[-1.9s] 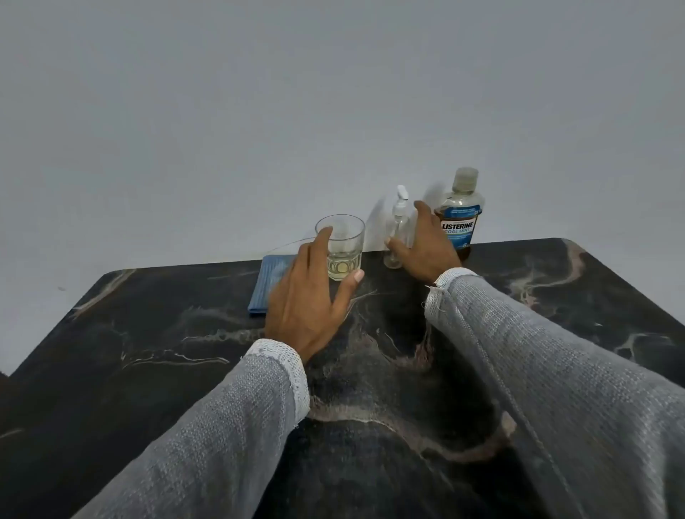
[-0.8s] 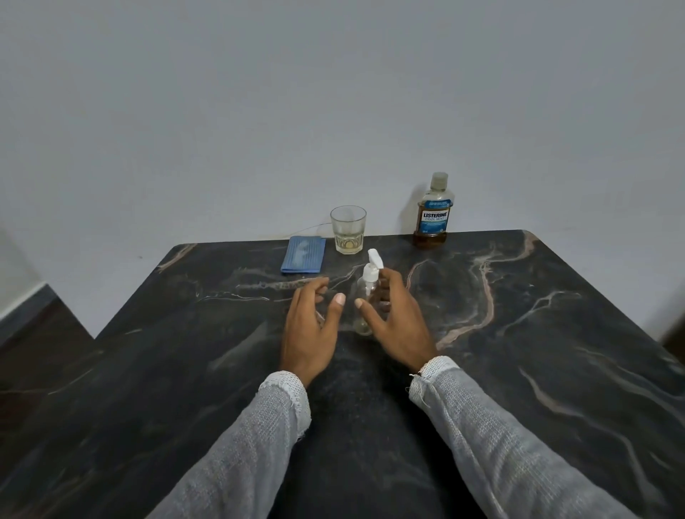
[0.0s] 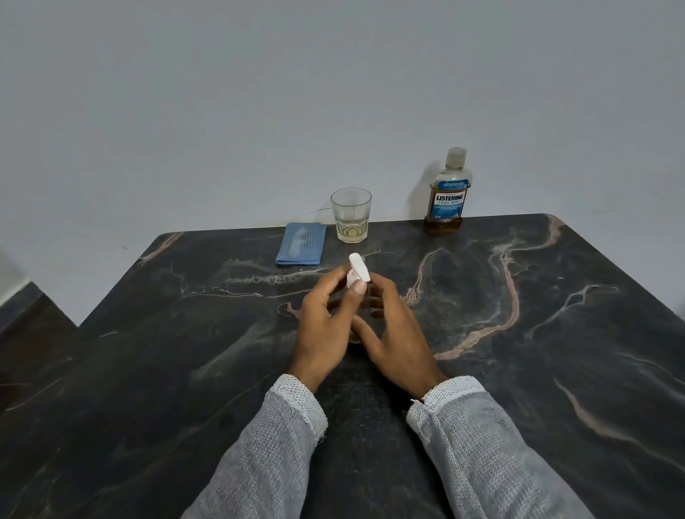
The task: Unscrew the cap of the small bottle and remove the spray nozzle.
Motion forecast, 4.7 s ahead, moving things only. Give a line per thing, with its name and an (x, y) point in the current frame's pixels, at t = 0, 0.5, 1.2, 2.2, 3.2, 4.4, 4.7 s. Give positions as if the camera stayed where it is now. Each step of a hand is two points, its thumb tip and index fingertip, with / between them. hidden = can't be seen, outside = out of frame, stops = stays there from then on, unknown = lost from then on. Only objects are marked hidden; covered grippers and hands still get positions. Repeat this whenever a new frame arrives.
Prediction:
white pump nozzle with tube: (356, 276) (350, 277) (349, 276) (351, 277) (352, 273) (228, 208) (284, 264)
left hand: (362, 281)/(361, 258) (358, 281)/(356, 264) (358, 284)/(349, 268) (343, 279)/(348, 259) (347, 284)/(352, 264) (228, 216)/(226, 210) (294, 269)/(280, 269)
right hand: (348, 316)/(360, 271) (342, 318)/(353, 277) (342, 317)/(354, 279) (338, 317)/(355, 277) (336, 318)/(355, 279) stops

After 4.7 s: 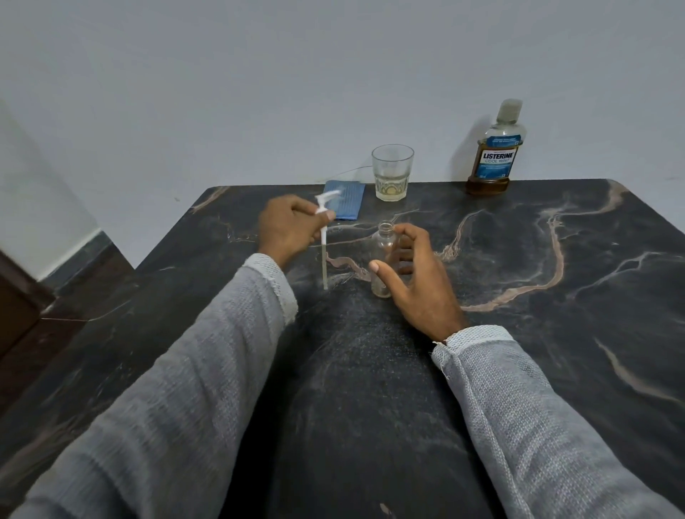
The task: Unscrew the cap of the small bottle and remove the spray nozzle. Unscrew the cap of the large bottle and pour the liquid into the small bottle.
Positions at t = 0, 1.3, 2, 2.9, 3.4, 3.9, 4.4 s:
white pump nozzle with tube: (323, 214) (341, 248) stops
Listerine mouthwash bottle: (497, 157) (497, 157) (494, 155) (507, 195) (492, 281) (472, 293) (460, 298)
translucent white screw cap: (510, 110) (510, 110) (509, 110) (535, 133) (523, 208) (490, 236) (488, 222)
left hand: (333, 215)/(320, 215) (359, 228)/(345, 212) (409, 193)/(397, 171) (366, 222)/(356, 202) (411, 307)/(401, 276) (464, 321)/(468, 291) (473, 317)/(462, 299)
right hand: (371, 263)/(393, 227) (405, 243)/(422, 213) (475, 147)/(526, 119) (482, 186)/(529, 147) (457, 273)/(522, 210) (435, 303)/(497, 234) (441, 198)/(463, 204)

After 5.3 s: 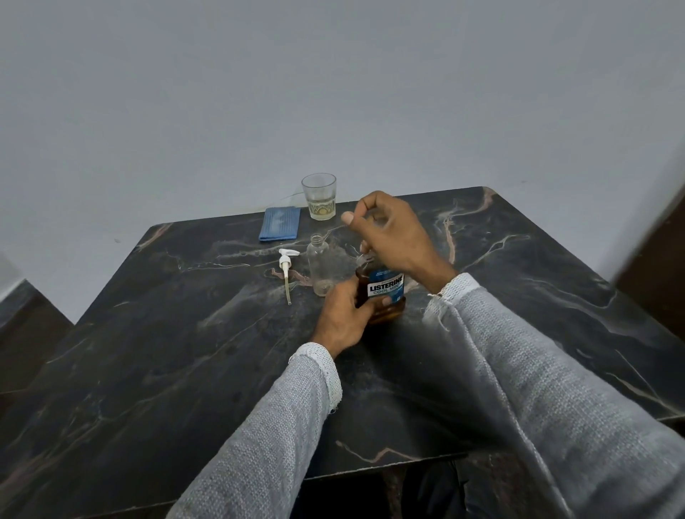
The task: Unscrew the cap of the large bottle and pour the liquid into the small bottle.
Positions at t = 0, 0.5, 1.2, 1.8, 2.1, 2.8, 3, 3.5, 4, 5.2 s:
Listerine mouthwash bottle: (381, 285) (383, 286) (383, 286) (383, 286) (385, 284) (385, 284) (385, 283) (384, 284) (378, 281) (367, 234)
translucent white screw cap: (378, 225) (383, 229) (386, 229) (388, 220) (431, 191) (473, 274) stops
left hand: (389, 297)/(384, 279) (389, 298)/(384, 279) (391, 299)/(381, 277) (390, 299)/(382, 276) (389, 302)/(383, 278) (387, 303)/(377, 278) (388, 303)/(377, 278) (391, 310)/(382, 279) (309, 274)/(306, 264) (332, 269)/(317, 247)
right hand: (344, 212)/(356, 218) (345, 236)/(362, 229) (361, 237)/(378, 213) (368, 229)/(377, 214) (419, 191)/(413, 172) (466, 273)/(479, 261) (463, 282)/(477, 264) (399, 293)/(413, 248) (370, 292)/(384, 256) (369, 254)/(368, 217)

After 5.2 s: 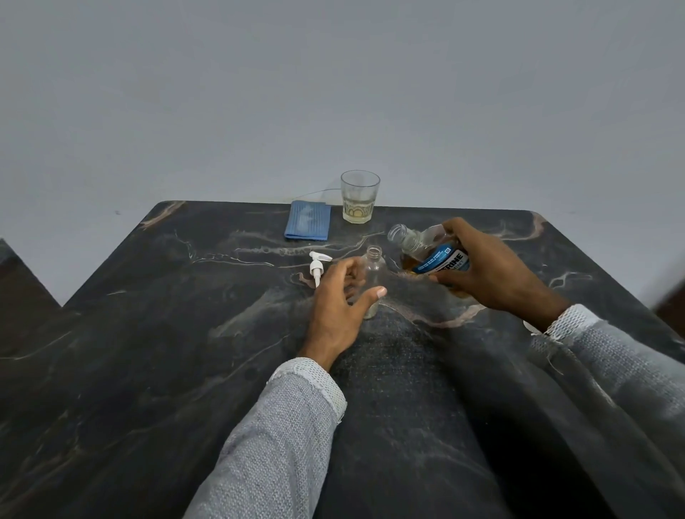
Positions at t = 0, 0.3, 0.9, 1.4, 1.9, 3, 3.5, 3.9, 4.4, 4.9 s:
Listerine mouthwash bottle: (441, 256) (441, 247) (437, 242) (436, 239) (439, 237) (440, 232) (442, 229) stops
right hand: (431, 277)/(435, 233) (431, 268)/(435, 223) (429, 262)/(430, 218) (429, 259)/(428, 213) (431, 256)/(428, 210) (434, 248)/(430, 202) (439, 247)/(434, 200) stops

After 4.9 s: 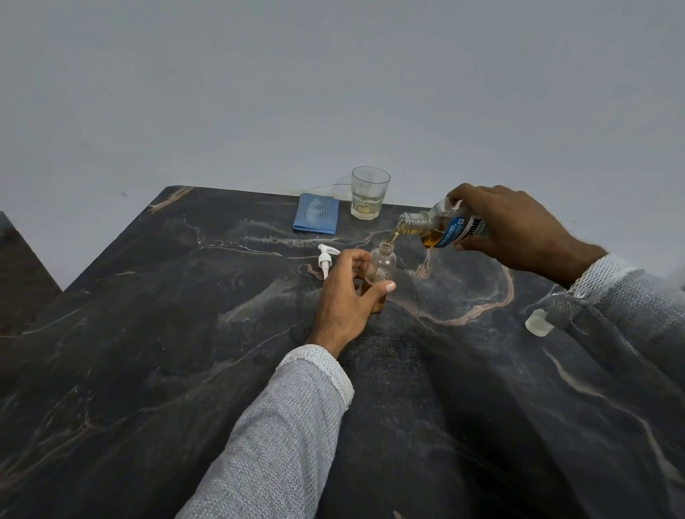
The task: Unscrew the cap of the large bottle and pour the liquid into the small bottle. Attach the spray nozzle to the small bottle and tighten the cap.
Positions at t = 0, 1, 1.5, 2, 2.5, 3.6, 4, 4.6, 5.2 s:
Listerine mouthwash bottle: (456, 225) (456, 220) (453, 219) (451, 217) (442, 241) (481, 271) stops
left hand: (393, 282)/(370, 255) (393, 282)/(370, 255) (393, 282)/(371, 255) (393, 282)/(369, 254) (393, 283)/(371, 253) (390, 282)/(371, 255) (391, 282)/(371, 254) (366, 256)/(361, 254) (323, 254)/(320, 253)
right hand: (452, 242)/(449, 197) (452, 238)/(448, 194) (448, 236)/(444, 192) (449, 234)/(443, 190) (430, 264)/(437, 221) (471, 277)/(480, 250) (471, 285)/(497, 252) (393, 307)/(417, 277) (367, 289)/(388, 261)

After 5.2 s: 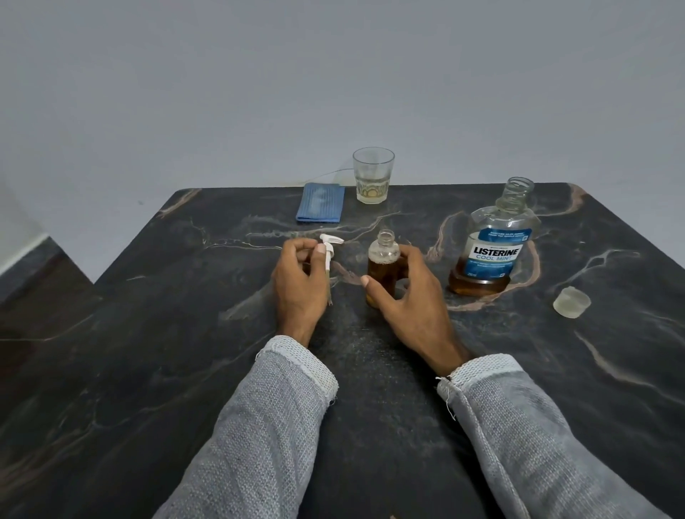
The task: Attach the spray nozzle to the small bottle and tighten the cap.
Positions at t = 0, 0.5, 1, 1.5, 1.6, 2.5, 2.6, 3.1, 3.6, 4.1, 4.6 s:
white pump nozzle with tube: (326, 249) (327, 247) (321, 186) (353, 141) (358, 152) (383, 230) stops
left hand: (318, 243)/(316, 243) (337, 237)/(313, 241) (326, 184)/(319, 184) (360, 139)/(348, 129) (366, 152)/(354, 141) (390, 231)/(386, 208) (395, 231)/(381, 211) (395, 234)/(380, 218) (393, 237)/(380, 222) (393, 232)/(393, 221) (390, 240)/(391, 224)

